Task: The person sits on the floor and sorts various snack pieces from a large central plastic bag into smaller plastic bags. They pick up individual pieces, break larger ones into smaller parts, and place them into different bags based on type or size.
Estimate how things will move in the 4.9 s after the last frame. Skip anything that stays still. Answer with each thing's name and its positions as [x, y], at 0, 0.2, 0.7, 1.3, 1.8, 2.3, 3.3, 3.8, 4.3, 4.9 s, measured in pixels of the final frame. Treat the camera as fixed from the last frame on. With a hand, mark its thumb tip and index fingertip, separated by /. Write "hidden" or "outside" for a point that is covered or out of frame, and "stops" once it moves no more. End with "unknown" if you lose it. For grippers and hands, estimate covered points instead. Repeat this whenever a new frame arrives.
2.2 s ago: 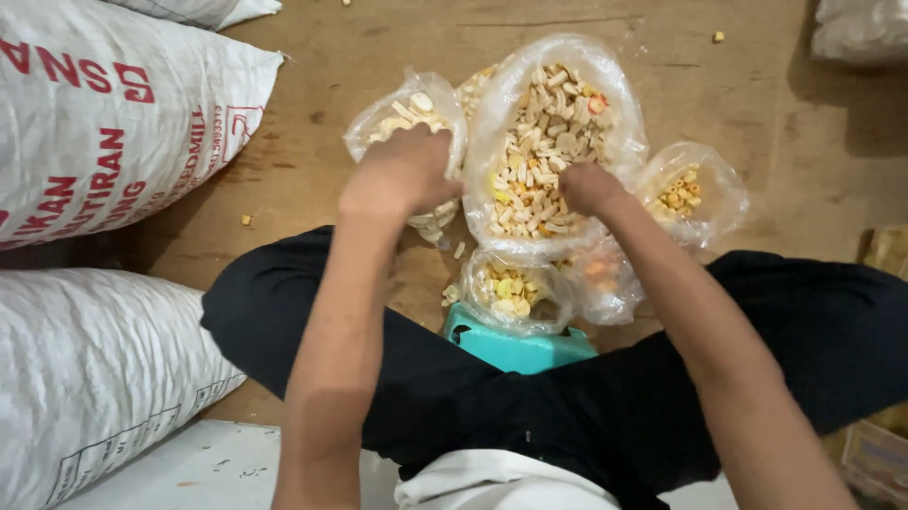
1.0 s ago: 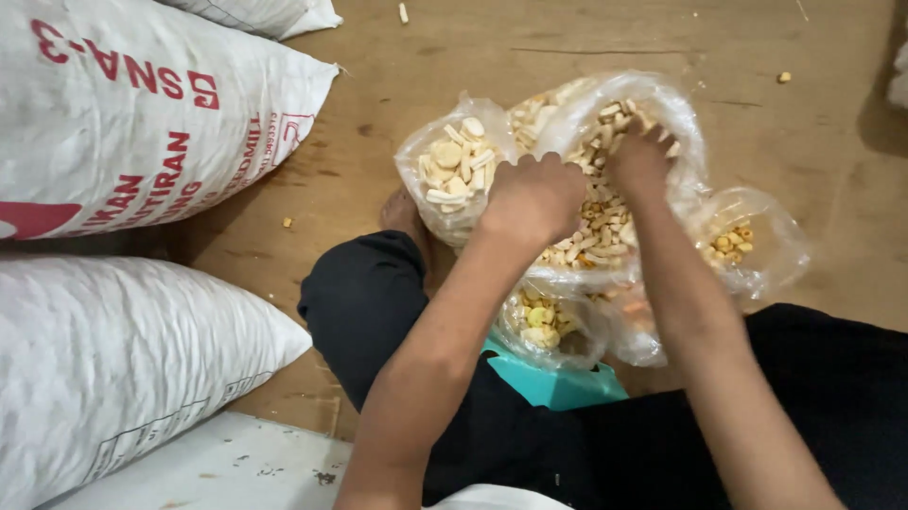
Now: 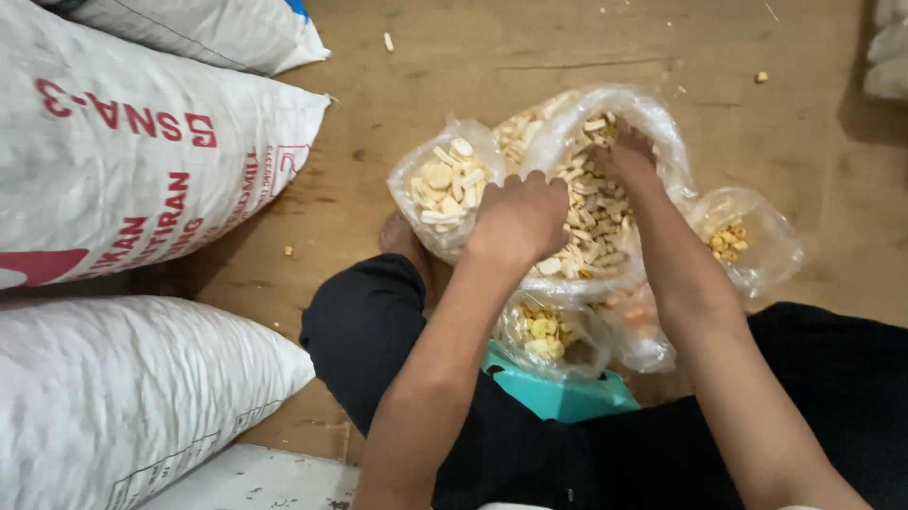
left hand: [567, 237]/[550, 196] [559, 235]/[541, 192] [575, 224]/[562, 188] [564, 218]/[549, 180] [543, 179]/[553, 173] [616, 189]/[597, 170] [568, 180]/[581, 180] [570, 176]/[587, 181] [617, 188]/[604, 171] [586, 207]/[567, 200]
right hand: [591, 148]/[616, 119] [591, 158]/[612, 138] [524, 232]/[538, 220] [579, 197]/[581, 187] [587, 163]/[586, 152] [640, 184]/[632, 178] [624, 218]/[626, 216] [625, 224]/[627, 230] [634, 208]/[634, 199] [802, 247]/[818, 243]

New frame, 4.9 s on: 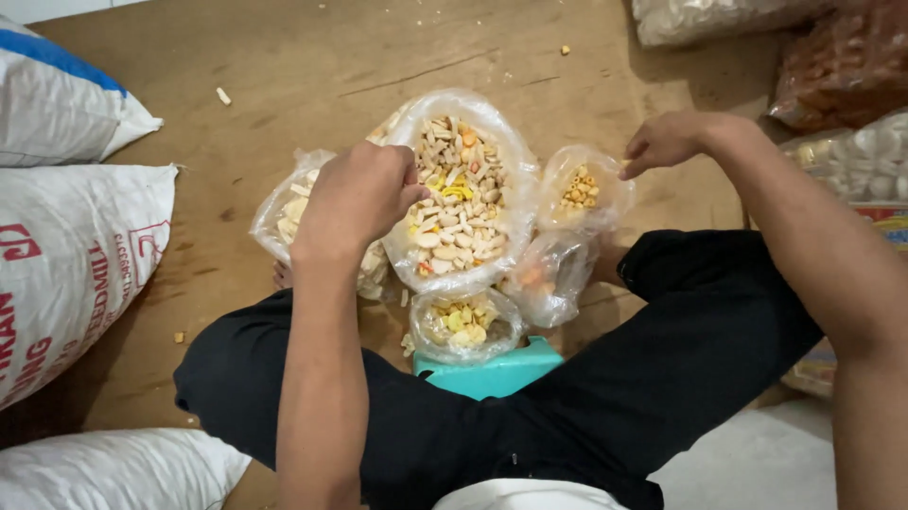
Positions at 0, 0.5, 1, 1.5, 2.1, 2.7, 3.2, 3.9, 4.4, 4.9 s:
left hand: [423, 197]/[406, 196] [437, 185]/[450, 150] [530, 176]/[531, 139] [445, 259]/[455, 205] [408, 244]/[395, 202] [413, 254]/[409, 223] [419, 253]/[410, 220] [408, 268]/[408, 257] [422, 271]/[420, 246] [425, 255]/[428, 247]
right hand: [621, 176]/[635, 169] [551, 151]/[539, 145] [518, 174]/[499, 182] [587, 187]/[595, 178] [490, 216]/[497, 212] [485, 213]/[489, 212] [490, 215]/[492, 213] [605, 173]/[615, 168] [571, 185]/[574, 180] [485, 200]/[478, 185]

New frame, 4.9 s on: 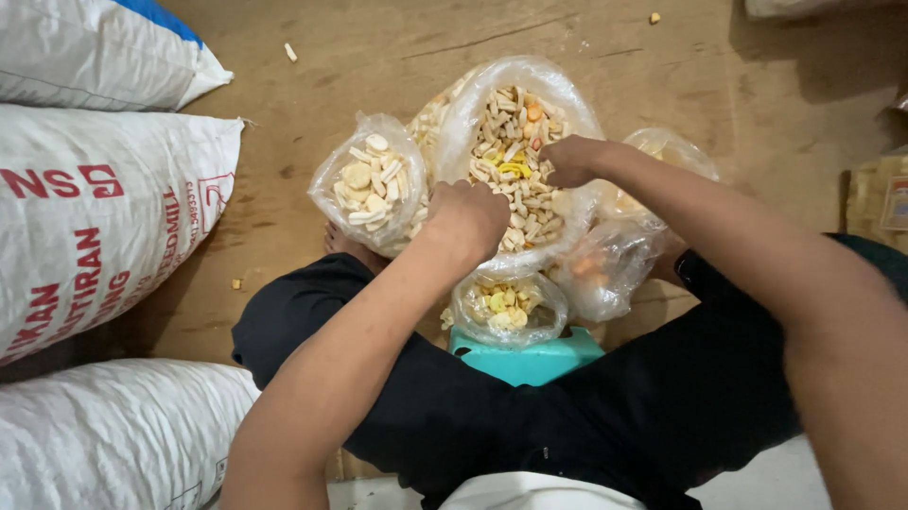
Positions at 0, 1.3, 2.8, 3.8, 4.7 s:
left hand: [481, 231]/[484, 223] [502, 231]/[506, 226] [485, 249]/[485, 219] [470, 222]/[480, 206] [473, 224]/[480, 204]
right hand: [546, 180]/[541, 163] [523, 125]/[527, 110] [623, 287]/[621, 281] [495, 203]/[488, 201] [515, 159]/[521, 161]

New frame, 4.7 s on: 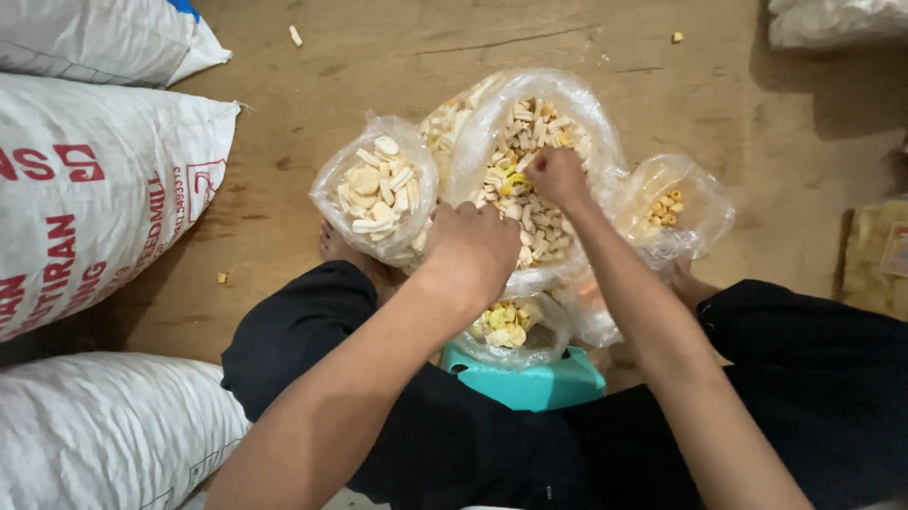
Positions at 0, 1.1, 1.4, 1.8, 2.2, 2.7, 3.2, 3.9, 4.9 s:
left hand: [491, 256]/[498, 233] [491, 228]/[494, 228] [486, 240]/[495, 229] [455, 249]/[463, 237] [456, 243]/[462, 236] [456, 224]/[456, 193] [413, 198]/[400, 148] [349, 174]/[346, 175] [330, 194]/[318, 187]
right hand: [527, 178]/[533, 180] [538, 195]/[544, 193] [547, 235]/[560, 254] [625, 314]/[613, 317] [552, 328]/[547, 311] [510, 269]/[515, 223] [523, 255]/[518, 233] [422, 206]/[428, 190] [430, 207]/[461, 207]

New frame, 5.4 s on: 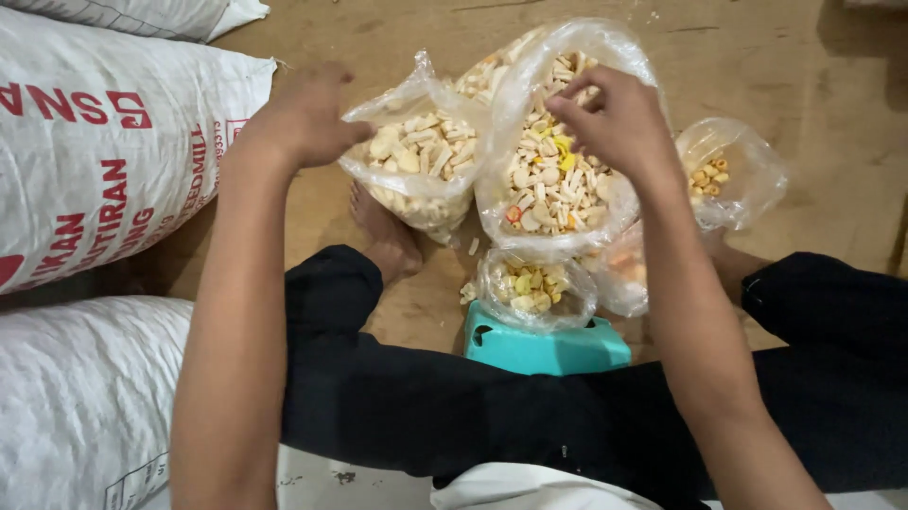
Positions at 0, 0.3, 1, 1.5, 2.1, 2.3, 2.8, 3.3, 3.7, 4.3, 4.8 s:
bunch of white cracker pieces: hidden hidden hidden [623, 124] [677, 137] [680, 121] [686, 118] [671, 85] [648, 89] [667, 87] [655, 100]
white stick cracker: hidden hidden hidden hidden hidden hidden hidden [672, 89] [583, 103] hidden hidden
left hand: [373, 129]/[349, 76] [443, 197]/[431, 149] [462, 164]/[439, 124] [509, 133]/[499, 112] [638, 146]/[632, 151] [643, 155]/[647, 126] [450, 129]/[454, 94] [636, 133]/[639, 80] [582, 120]/[575, 100] [454, 173]/[444, 132] [669, 171]/[606, 159]
right hand: [553, 100]/[559, 104] [554, 224]/[553, 182] [555, 214]/[555, 201] [640, 134]/[622, 121] [698, 155]/[682, 128] [697, 148]/[689, 111] [704, 147]/[696, 109] [676, 115]/[677, 76] [658, 122]/[659, 85] [682, 109]/[684, 77] [674, 134]/[678, 95]

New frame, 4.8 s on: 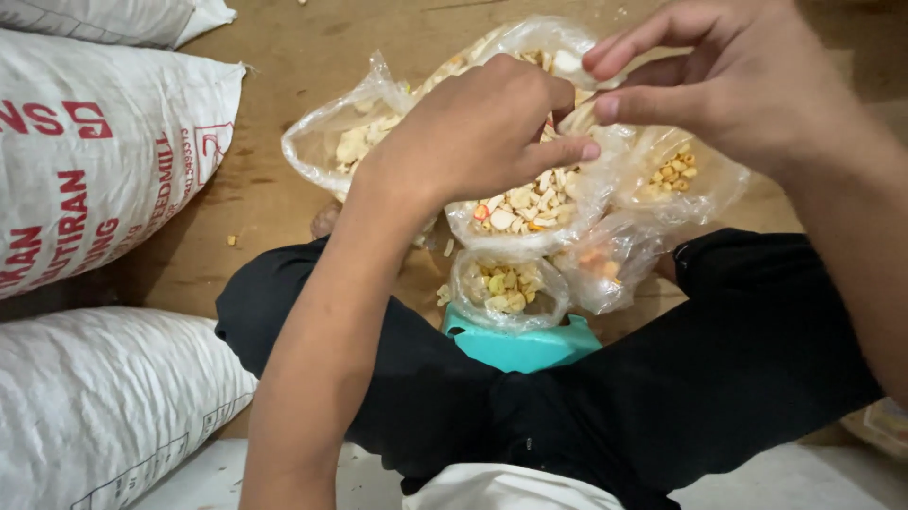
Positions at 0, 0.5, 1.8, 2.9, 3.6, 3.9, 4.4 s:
bunch of white cracker pieces: [579, 82] [663, 23] [628, 11] hidden hidden hidden hidden
left hand: [598, 155]/[539, 145] [482, 135]/[411, 150] [611, 34]/outside [422, 170]/[400, 131] [489, 158]/[472, 105] [478, 162]/[464, 109] [435, 168]/[419, 119]
right hand: [600, 117]/[601, 77] [700, 50]/[685, 8] [663, 8]/outside [556, 106]/[549, 95] [469, 176]/[476, 139] [522, 203]/[503, 187] [540, 204]/[537, 197]

